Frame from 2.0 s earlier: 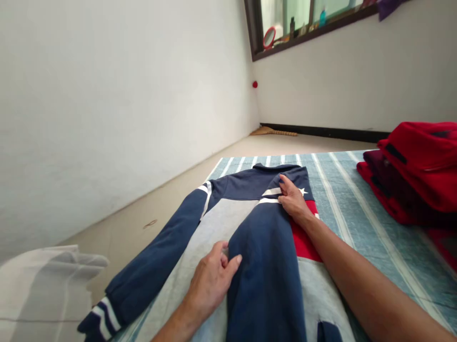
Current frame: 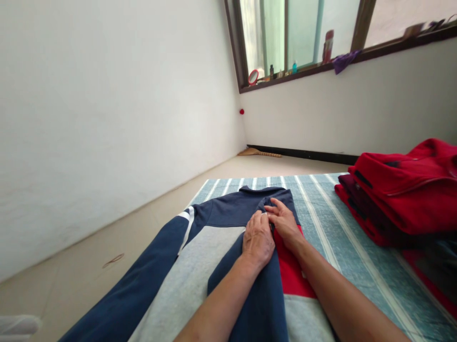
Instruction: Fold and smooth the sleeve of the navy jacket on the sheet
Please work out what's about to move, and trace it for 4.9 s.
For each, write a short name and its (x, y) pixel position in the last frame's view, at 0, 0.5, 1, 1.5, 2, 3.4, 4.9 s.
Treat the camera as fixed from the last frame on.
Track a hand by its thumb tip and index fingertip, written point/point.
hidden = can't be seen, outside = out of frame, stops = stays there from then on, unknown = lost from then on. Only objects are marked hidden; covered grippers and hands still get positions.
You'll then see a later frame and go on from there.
navy, grey and red jacket: (223, 264) (223, 263) (223, 264) (225, 269) (222, 299) outside outside
left hand: (266, 225)/(267, 219) (274, 229)/(269, 212) (279, 231)/(272, 216) (278, 229)/(274, 218) outside/(290, 291) outside outside
right hand: (266, 216)/(268, 200) (262, 205)/(263, 189) (261, 205)/(255, 197) (258, 209)/(253, 203) (245, 232)/(247, 222) unknown

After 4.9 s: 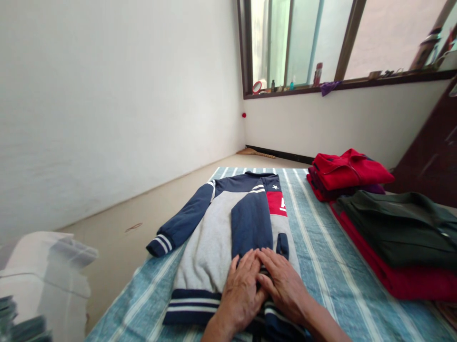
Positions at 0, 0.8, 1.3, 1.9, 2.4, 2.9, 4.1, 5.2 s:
navy, grey and red jacket: (234, 230) (236, 232) (236, 233) (235, 232) (233, 234) (233, 234) (238, 222) (237, 211)
left hand: (264, 283)/(265, 254) (269, 282)/(265, 254) (264, 286)/(264, 258) (251, 278)/(263, 262) (251, 288)/(263, 271) (242, 286)/(256, 261) (239, 276)/(248, 263) (262, 199)/(255, 192)
right hand: (259, 277)/(255, 255) (285, 303)/(277, 277) (279, 333)/(270, 297) (278, 329)/(268, 301) unknown

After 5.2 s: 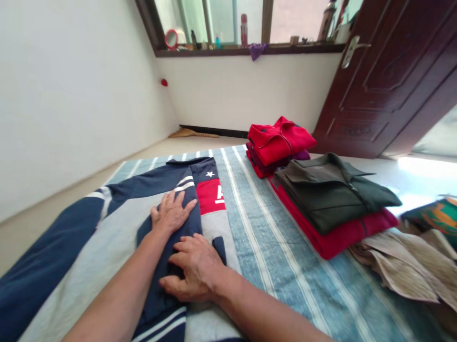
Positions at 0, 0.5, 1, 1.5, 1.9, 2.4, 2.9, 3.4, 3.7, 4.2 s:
right hand: (157, 290)/(170, 272) (157, 289)/(176, 273) (159, 284)/(176, 271) (160, 283)/(178, 271) (160, 284)/(176, 269) (160, 285)/(175, 270) (161, 287)/(173, 274) (163, 288)/(170, 280) (164, 289)/(166, 283) (165, 289)/(166, 283)

